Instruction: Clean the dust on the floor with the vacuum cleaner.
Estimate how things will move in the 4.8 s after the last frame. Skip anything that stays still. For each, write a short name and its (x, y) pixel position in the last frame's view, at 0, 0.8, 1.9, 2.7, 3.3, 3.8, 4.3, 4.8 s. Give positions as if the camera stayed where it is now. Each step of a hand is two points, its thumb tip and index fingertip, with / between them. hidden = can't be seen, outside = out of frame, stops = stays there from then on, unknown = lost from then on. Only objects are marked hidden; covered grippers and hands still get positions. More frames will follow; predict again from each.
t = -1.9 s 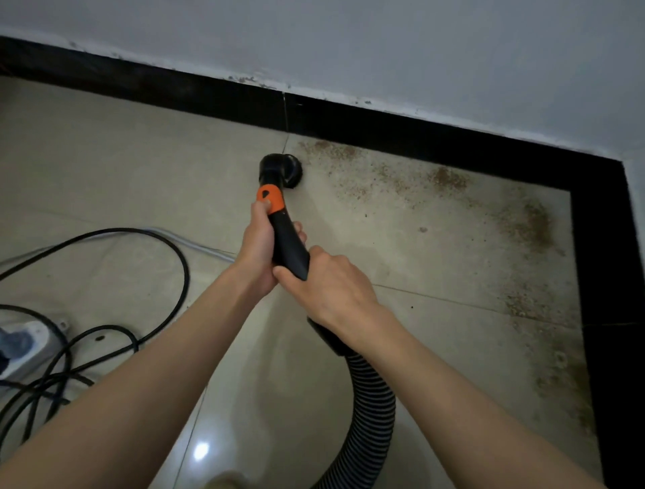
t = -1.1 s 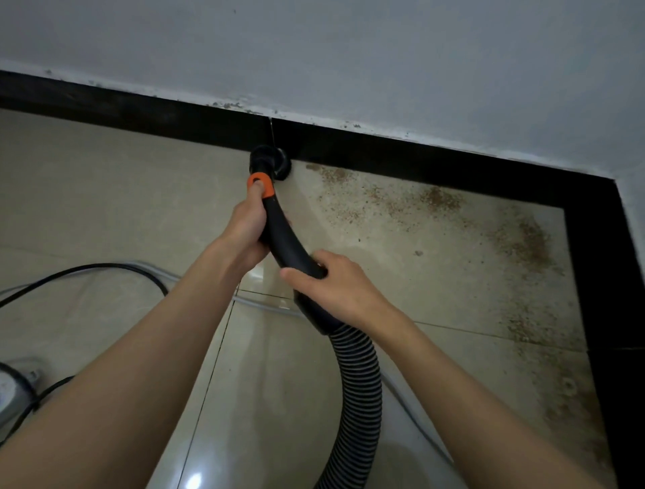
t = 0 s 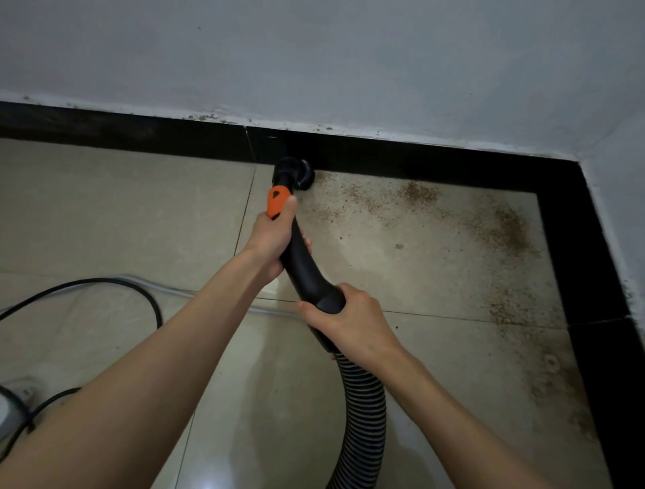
black vacuum hose with orange-trimmed handle and brush nozzle: (306, 274) (270, 274) (341, 335) (385, 381) (377, 441) (334, 366) (358, 312) (370, 287)
left hand: (295, 198)/(295, 217) (254, 197)/(256, 220) (332, 246)/(325, 260) (366, 275)/(353, 288) (348, 317)/(334, 325) (315, 265)/(310, 283) (340, 226)/(337, 245) (358, 205)/(353, 225)
right hand: (293, 301)/(315, 303) (260, 305)/(282, 305) (328, 379)/(346, 382) (374, 432)/(391, 440) outside (321, 426)/(341, 428) (354, 352)/(368, 353) (363, 314)/(379, 315)

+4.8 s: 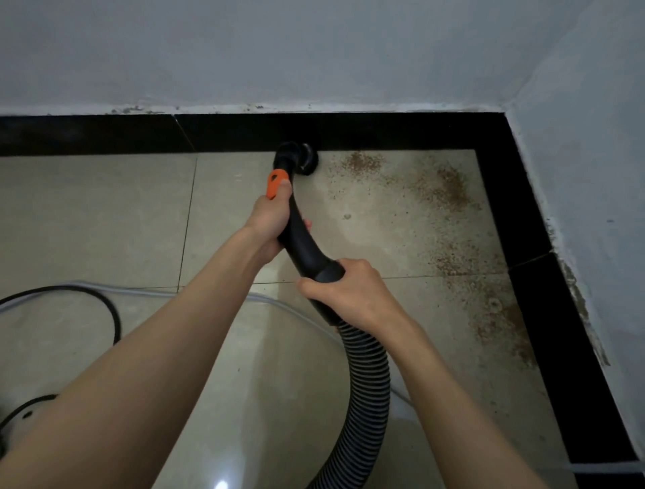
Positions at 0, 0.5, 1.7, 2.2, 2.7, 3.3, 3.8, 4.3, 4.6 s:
black vacuum hose with orange-trimmed handle and brush nozzle: (307, 255) (319, 254) (313, 267) (368, 276) (312, 295) (343, 304) (289, 329) (241, 407) (274, 411)
left hand: (288, 178)/(292, 200) (299, 178)/(299, 195) (287, 192)/(288, 210) (351, 194)/(345, 210) (279, 216)/(277, 232) (319, 217)/(317, 235) (256, 242)/(259, 262) (190, 316)/(191, 329) (224, 322)/(220, 332)
right hand: (294, 280)/(313, 280) (306, 276)/(324, 277) (308, 296)/(324, 293) (357, 300)/(371, 306) (305, 332)/(323, 332) (330, 340)/(349, 343) (280, 371)/(303, 370) (239, 475)/(265, 459) (281, 484)/(304, 467)

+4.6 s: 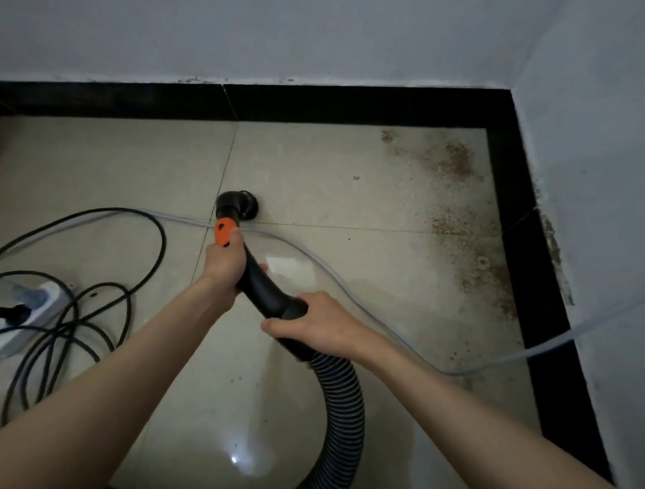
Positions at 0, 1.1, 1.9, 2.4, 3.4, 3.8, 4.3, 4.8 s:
black vacuum hose with orange-trimmed handle and brush nozzle: (266, 296) (364, 262) (392, 207) (380, 206) (380, 235) (406, 243) (386, 255) (413, 269)
left hand: (238, 228)/(236, 245) (344, 194)/(343, 213) (381, 154)/(374, 171) (370, 151)/(365, 168) (366, 175)/(361, 193) (395, 183)/(385, 200) (367, 195)/(359, 209) (402, 206)/(397, 222)
right hand: (260, 327)/(281, 328) (353, 285)/(377, 292) (382, 222)/(395, 229) (370, 217)/(383, 225) (370, 252)/(386, 260) (395, 263)/(411, 273) (377, 276)/(395, 286) (397, 293)/(411, 305)

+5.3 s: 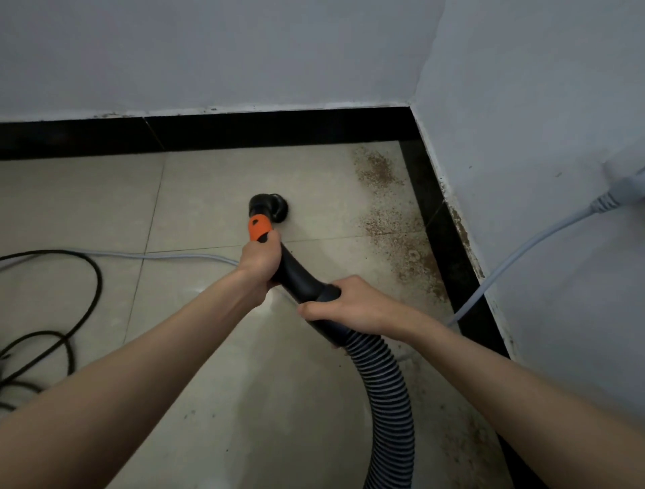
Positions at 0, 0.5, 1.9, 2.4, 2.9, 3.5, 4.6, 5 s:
black vacuum hose with orange-trimmed handle and brush nozzle: (303, 285) (311, 331) (360, 244) (351, 216) (363, 216) (358, 224) (371, 230) (360, 232)
left hand: (276, 232)/(276, 243) (270, 275)/(264, 285) (353, 202)/(350, 214) (339, 177)/(334, 189) (354, 166)/(344, 179) (345, 174)/(333, 183) (366, 179)/(354, 190) (349, 182)/(339, 193)
right hand: (296, 311)/(314, 316) (310, 367)/(326, 367) (345, 261)/(359, 271) (338, 227)/(352, 238) (350, 234)/(366, 225) (347, 243)/(361, 229) (358, 247)/(371, 238) (349, 253)/(361, 244)

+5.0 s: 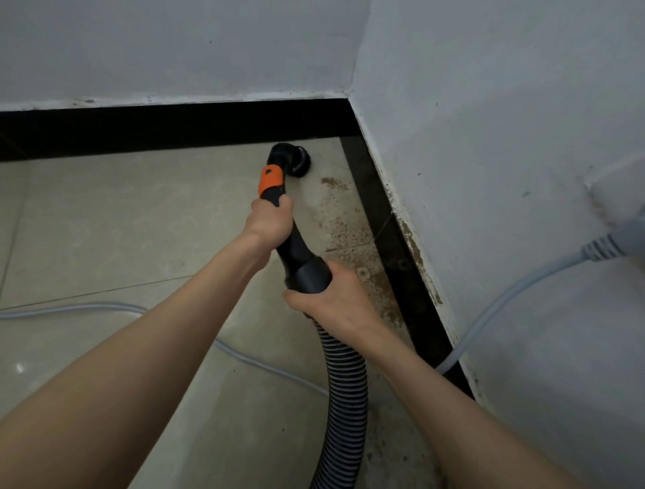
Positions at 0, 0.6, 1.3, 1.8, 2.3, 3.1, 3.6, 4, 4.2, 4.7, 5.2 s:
black vacuum hose with orange-trimmed handle and brush nozzle: (298, 259) (308, 267) (301, 306) (334, 302) (332, 341) (342, 386) (364, 381) (316, 452) (345, 465) (372, 449) outside
left hand: (281, 196)/(272, 206) (294, 204)/(282, 216) (275, 238)/(263, 251) (325, 232)/(317, 246) (313, 263)/(302, 273) (313, 298)/(297, 305) (346, 295)/(333, 303) (267, 351)/(250, 354) (305, 355)/(285, 355) (366, 352)/(350, 356) (263, 417)/(236, 411)
right hand: (283, 295)/(299, 278) (290, 305)/(309, 287) (285, 359)/(305, 328) (317, 351)/(334, 335) (314, 407)/(332, 377) (331, 471)/(347, 431) (349, 467)/(369, 442) outside outside outside outside

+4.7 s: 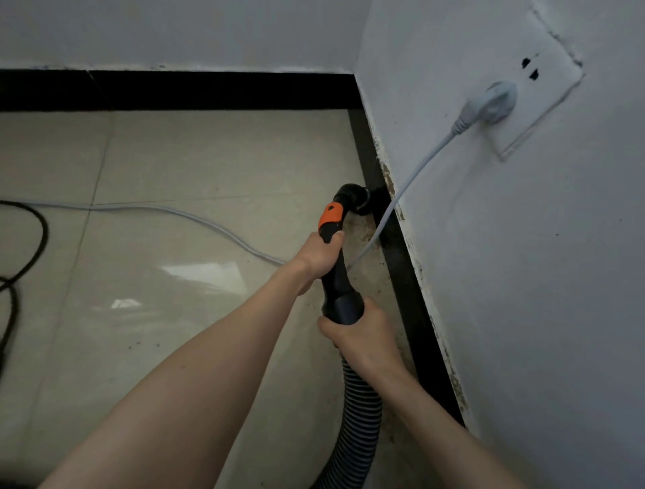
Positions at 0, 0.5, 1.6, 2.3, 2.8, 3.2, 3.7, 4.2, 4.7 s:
black vacuum hose with orange-trimmed handle and brush nozzle: (338, 287) (287, 317) (352, 298) (289, 365) (340, 364) (343, 350) (357, 340) (351, 320) (264, 375)
left hand: (340, 229)/(332, 243) (268, 256)/(250, 263) (351, 242)/(342, 251) (270, 299)/(261, 304) (339, 298)/(335, 311) (346, 287)/(344, 303) (358, 281)/(359, 295) (346, 264)/(345, 274) (235, 308)/(228, 313)
right hand: (315, 319)/(333, 305) (278, 362)/(293, 338) (334, 337)/(349, 327) (280, 432)/(292, 400) (321, 422)/(332, 407) (321, 405)/(338, 389) (337, 391)/(353, 377) (335, 371)/(347, 359) (257, 445)/(272, 399)

